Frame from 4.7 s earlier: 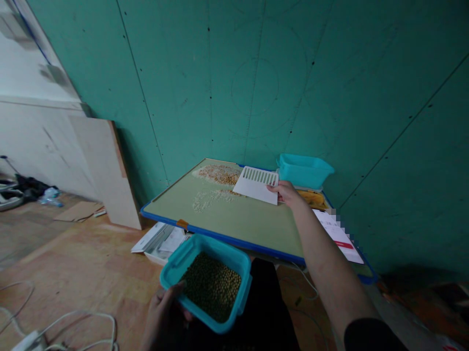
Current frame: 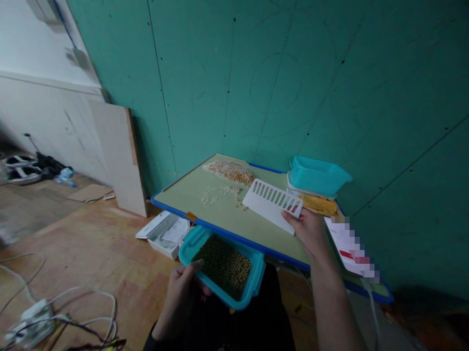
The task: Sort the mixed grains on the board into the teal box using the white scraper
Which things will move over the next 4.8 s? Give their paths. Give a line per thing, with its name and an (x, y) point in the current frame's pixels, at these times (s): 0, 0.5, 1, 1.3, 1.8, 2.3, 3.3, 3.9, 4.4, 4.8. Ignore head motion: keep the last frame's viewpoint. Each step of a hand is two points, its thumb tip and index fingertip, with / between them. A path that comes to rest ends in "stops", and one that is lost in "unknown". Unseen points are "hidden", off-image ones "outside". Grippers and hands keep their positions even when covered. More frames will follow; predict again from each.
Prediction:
white slotted scraper: (273, 205) (263, 201) (253, 203) (253, 220) (270, 202) (263, 204) (266, 201) (253, 202) (255, 201) (250, 204)
left hand: (205, 259)/(205, 287) (200, 254)/(199, 281) (200, 255)/(198, 281) (201, 257)/(199, 285) stops
right hand: (283, 211)/(282, 212) (272, 206)/(272, 206) (262, 209)/(264, 209) (266, 224)/(267, 224) (280, 209)/(280, 210) (274, 211)/(274, 212) (274, 210)/(274, 214) (263, 209)/(263, 213) (264, 208)/(264, 210) (260, 211)/(260, 212)

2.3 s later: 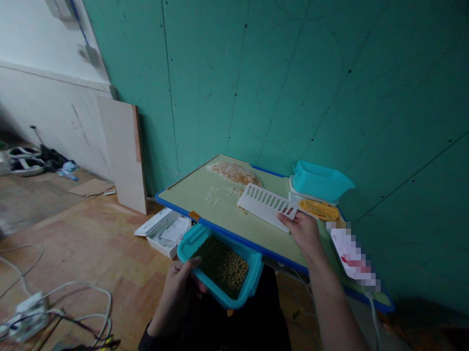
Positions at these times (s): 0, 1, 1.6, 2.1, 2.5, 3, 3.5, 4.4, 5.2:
teal box with beans: (221, 264) (222, 266) (219, 265) (219, 265) (219, 265) (218, 265) (213, 262) (214, 275) (212, 273)
white slotted scraper: (267, 207) (269, 204) (257, 204) (258, 203) (253, 206) (249, 210) (250, 221) (253, 182) (246, 186)
left hand: (204, 256)/(201, 284) (203, 257)/(202, 286) (202, 255)/(198, 285) (201, 256)/(199, 285) (201, 256)/(198, 285) (201, 256)/(198, 284) (195, 254)/(193, 284) (196, 269)/(192, 303) (193, 268)/(191, 302)
right hand: (277, 214)/(277, 215) (277, 213)/(277, 217) (267, 212)/(266, 215) (267, 210)/(267, 213) (264, 213)/(263, 214) (260, 217)/(259, 219) (263, 227)/(263, 226) (259, 185)/(262, 185) (253, 186)/(257, 186)

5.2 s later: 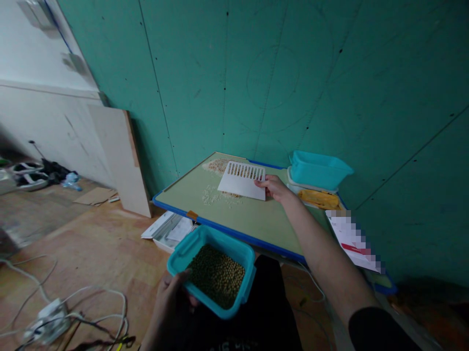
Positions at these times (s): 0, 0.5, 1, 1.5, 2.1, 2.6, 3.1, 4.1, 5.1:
white slotted scraper: (243, 181) (240, 182) (237, 185) (236, 187) (234, 188) (233, 190) (233, 192) (233, 194) (237, 194)
right hand: (250, 181)/(254, 180) (249, 185)/(252, 182) (248, 187)/(249, 184) (246, 188)/(248, 185) (244, 189)/(246, 186) (242, 191)/(243, 188) (242, 193)/(243, 190) (243, 194)/(244, 190) (247, 197)/(250, 193)

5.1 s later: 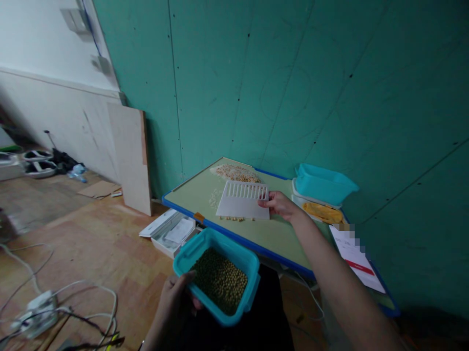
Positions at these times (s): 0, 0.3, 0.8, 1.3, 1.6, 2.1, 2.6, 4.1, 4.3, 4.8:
teal box with beans: (218, 275) (219, 277) (222, 280) (234, 285) (239, 283) (224, 270) (217, 265) (211, 262) stops
white slotted scraper: (244, 201) (250, 203) (270, 213) (293, 228) (296, 252) (276, 227) (268, 233) (260, 232) (256, 236) (248, 222)
left hand: (197, 268)/(195, 305) (198, 269)/(195, 304) (204, 272)/(200, 307) (216, 274)/(212, 311) (220, 270)/(218, 305) (206, 261)/(203, 293) (201, 257)/(198, 288) (193, 255)/(192, 284) stops
right hand: (254, 204)/(256, 201) (262, 209)/(263, 205) (281, 221)/(282, 220) (306, 239)/(304, 241) (313, 270)/(309, 266) (288, 239)/(286, 242) (282, 244)/(278, 243) (273, 241)/(270, 240) (269, 244)/(266, 244) (259, 232)/(257, 231)

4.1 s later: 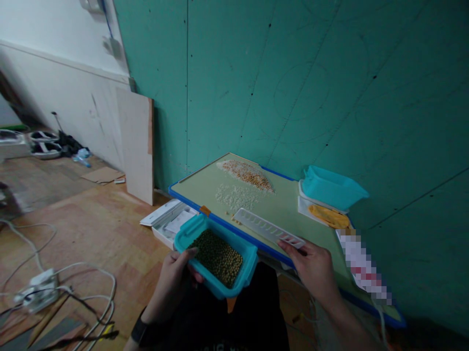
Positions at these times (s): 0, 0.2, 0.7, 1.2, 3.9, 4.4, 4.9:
teal box with beans: (216, 255) (216, 256) (216, 256) (216, 257) hidden (218, 269) (218, 270)
white slotted scraper: (267, 230) (264, 234) (255, 219) (239, 227) (278, 191) (280, 189) (265, 180)
right hand: (281, 241)/(277, 239) (277, 244)/(274, 243) (267, 230)/(264, 229) (261, 236)/(250, 232) (283, 209)/(278, 213) (282, 204)/(278, 207) (268, 195)/(266, 197)

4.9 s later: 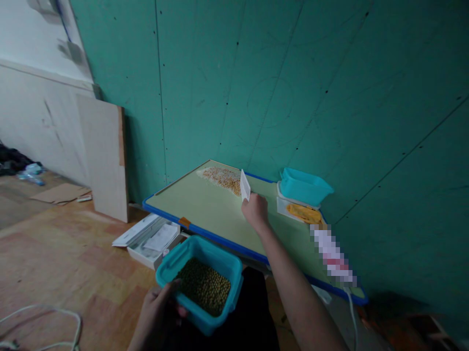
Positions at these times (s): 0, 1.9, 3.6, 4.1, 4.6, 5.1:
teal box with beans: (201, 284) hidden hidden (187, 277) (191, 271) (195, 265)
white slotted scraper: (245, 185) (267, 217) (250, 199) (248, 198) (241, 184) (233, 186)
pile of mixed grains: (223, 179) (228, 181) (225, 181) (222, 180) (218, 178) (213, 175)
right hand: (248, 200)/(246, 201) (282, 222)/(274, 219) (253, 207)/(252, 211) (250, 204)/(251, 205) (247, 188)/(247, 192) (239, 191)/(241, 193)

